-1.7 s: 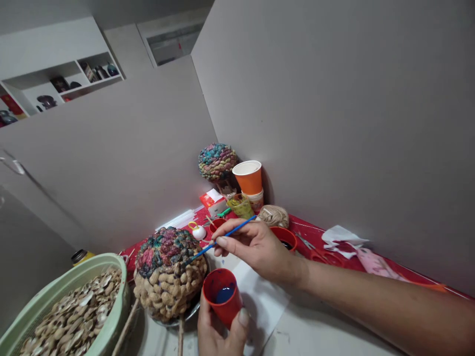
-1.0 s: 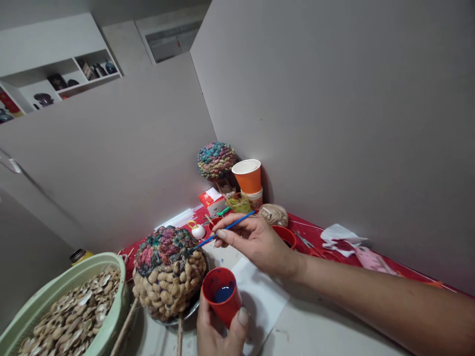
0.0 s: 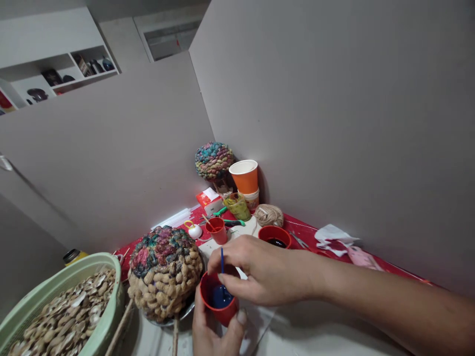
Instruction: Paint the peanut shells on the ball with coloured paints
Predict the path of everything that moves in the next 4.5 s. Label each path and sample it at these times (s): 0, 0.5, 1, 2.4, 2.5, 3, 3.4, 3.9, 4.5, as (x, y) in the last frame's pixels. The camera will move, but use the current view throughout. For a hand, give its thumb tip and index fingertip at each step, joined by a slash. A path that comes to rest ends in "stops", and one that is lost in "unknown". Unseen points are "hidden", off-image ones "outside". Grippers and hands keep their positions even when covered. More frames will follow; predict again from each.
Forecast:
blue paintbrush: (223, 269) (222, 241) (219, 230) (219, 239) (217, 240) (220, 234) (221, 232) (223, 228) (226, 233)
red cup of blue paint: (220, 298) (211, 293) (207, 294) (214, 292) (215, 293) stops
left hand: (233, 304)/(209, 280) (226, 302)/(211, 281) (222, 302)/(207, 281) (229, 303)/(214, 281) (230, 303)/(214, 281) (233, 304)/(215, 281) stops
right hand: (227, 277)/(215, 288) (213, 244)/(216, 242) (210, 230)/(213, 235) (209, 238)/(213, 243) (209, 236)/(212, 242) (208, 236)/(211, 241) (211, 230)/(214, 236) (213, 229)/(214, 235) (214, 233)/(221, 239)

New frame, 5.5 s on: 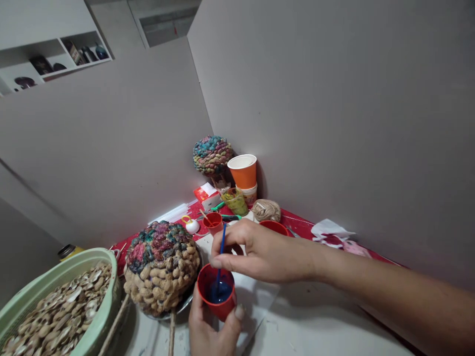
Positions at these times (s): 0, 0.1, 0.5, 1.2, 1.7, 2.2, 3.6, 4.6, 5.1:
blue paintbrush: (221, 257) (222, 247) (219, 233) (217, 224) (217, 230) (219, 221) (220, 218) (226, 276) (230, 278)
red cup of blue paint: (217, 291) (216, 290) (207, 290) (202, 290) (208, 291) (216, 294) (229, 299) (220, 299) (226, 306)
left hand: (233, 300)/(211, 278) (232, 300)/(212, 279) (226, 299)/(210, 283) (216, 302)/(208, 282) (225, 303)/(210, 287) (232, 306)/(211, 284) (249, 313)/(225, 283) (237, 322)/(215, 280) (245, 327)/(222, 283)
right hand: (211, 265)/(219, 275) (206, 257)/(218, 261) (206, 228)/(216, 233) (208, 221)/(211, 225) (206, 230)/(211, 234) (208, 223)/(211, 227) (209, 220)/(213, 225) (229, 354)/(203, 262) (229, 325)/(209, 260)

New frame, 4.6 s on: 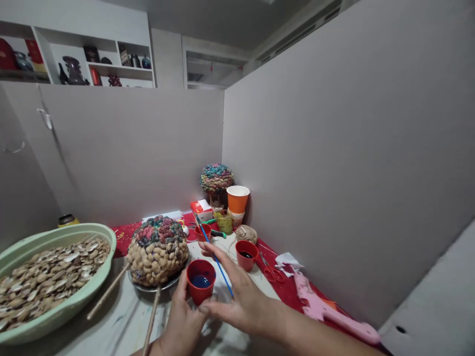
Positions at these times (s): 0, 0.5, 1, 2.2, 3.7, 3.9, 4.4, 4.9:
blue paintbrush: (215, 258) (217, 261) (231, 220) (222, 216) (251, 233) (249, 235) (249, 240) (243, 247)
red cup of blue paint: (201, 281) (206, 285) (220, 236) (215, 239) stops
red cup of dark paint: (246, 254) (246, 254) (246, 254) (246, 254) (247, 255) (247, 255) (247, 258) (239, 267)
left hand: (212, 295)/(201, 266) (216, 300)/(206, 269) (213, 298)/(208, 272) (215, 306)/(217, 281) (215, 304)/(217, 281) (216, 303)/(217, 281) (217, 301)/(216, 280) (216, 310)/(217, 281)
right hand: (205, 307)/(203, 245) (209, 291)/(206, 245) (217, 233)/(222, 208) (212, 238)/(214, 215) (242, 253)/(242, 223) (243, 258)/(240, 226) (246, 265)/(240, 232) (239, 274)/(235, 240)

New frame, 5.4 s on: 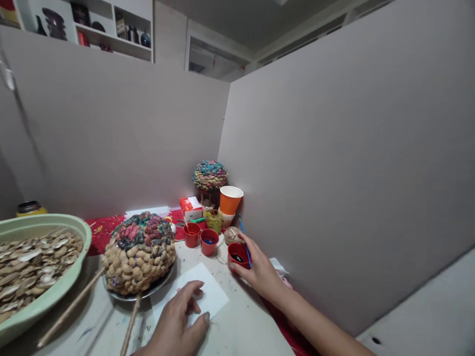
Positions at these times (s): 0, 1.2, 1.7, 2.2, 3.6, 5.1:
blue paintbrush: (245, 240) (200, 209) (194, 216) (216, 232) (232, 265) (240, 280)
red cup of red paint: (191, 234) (191, 234) (193, 236) (209, 254) (194, 292) (186, 287)
wooden stirring stick: (187, 226) (187, 226) (191, 233) (198, 243) (188, 280) (176, 284)
left hand: (201, 316)/(204, 287) (200, 321)/(204, 290) (200, 324)/(205, 290) (199, 306)/(189, 270) (207, 310)/(199, 283) (201, 302)/(193, 277)
right hand: (235, 260)/(237, 232) (194, 237)/(192, 208) (188, 234)/(187, 211) (206, 261)/(203, 224) (223, 261)/(217, 253) (229, 278)/(226, 289)

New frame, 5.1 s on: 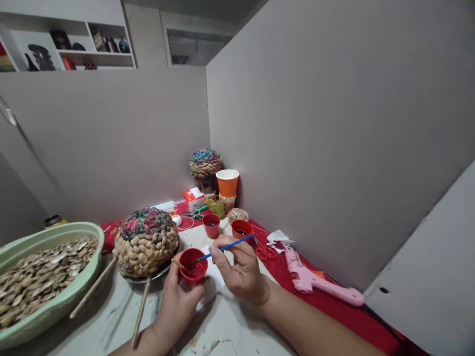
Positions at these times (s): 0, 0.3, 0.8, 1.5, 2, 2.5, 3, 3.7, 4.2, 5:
blue paintbrush: (225, 248) (233, 244) (220, 258) (221, 254) (227, 266) (232, 259) (222, 250) (236, 237) (240, 236) (213, 248)
red cup of red paint: (193, 268) (196, 271) (202, 281) (205, 286) (199, 281) (196, 282) (194, 275) (195, 271) (192, 267) (196, 268)
wooden stirring stick: (181, 266) (193, 256) (201, 270) (206, 269) (200, 266) (203, 263) (197, 261) (200, 256) stops
left hand: (204, 277)/(195, 258) (206, 281)/(196, 257) (208, 287)/(197, 259) (209, 288)/(199, 260) (205, 285)/(194, 258) (208, 285)/(194, 258) (211, 283)/(196, 261) (208, 288)/(198, 263) (204, 280)/(197, 257) (207, 278)/(194, 252)
right hand: (214, 248)/(213, 258) (221, 244)/(217, 252) (198, 258)/(197, 257) (204, 252)/(201, 250) (203, 259)/(200, 261) (210, 254)/(206, 258) (205, 246)/(201, 248) (217, 229)/(213, 223) (226, 233)/(218, 245) (202, 251)/(203, 262)

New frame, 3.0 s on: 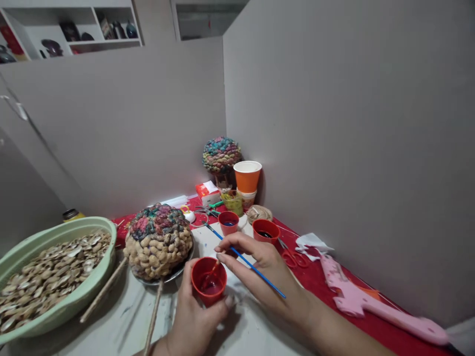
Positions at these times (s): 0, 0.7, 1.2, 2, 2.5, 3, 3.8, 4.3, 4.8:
blue paintbrush: (245, 260) (264, 247) (273, 249) (233, 256) (237, 248) (244, 237) (218, 232) (215, 235) (217, 236)
red cup of red paint: (209, 281) (209, 278) (206, 273) (211, 272) (209, 269) (205, 268) (205, 269) (207, 269) (209, 267)
wooden stirring stick: (213, 270) (215, 261) (210, 257) (212, 257) (209, 252) (205, 250) (205, 251) (207, 257) (209, 255)
left hand: (230, 294)/(211, 266) (226, 300)/(213, 269) (222, 291)/(212, 261) (224, 286)/(208, 255) (221, 285)/(208, 255) (222, 281)/(205, 256) (218, 278)/(207, 255) (220, 277)/(209, 252) (222, 276)/(213, 255)
right hand: (222, 253)/(218, 256) (238, 234)/(233, 227) (252, 244)/(240, 256) (220, 259)/(220, 272) (230, 241)/(232, 262) (238, 220)/(238, 234) (213, 221)/(213, 230) (208, 226)/(207, 236) (209, 229)/(203, 236)

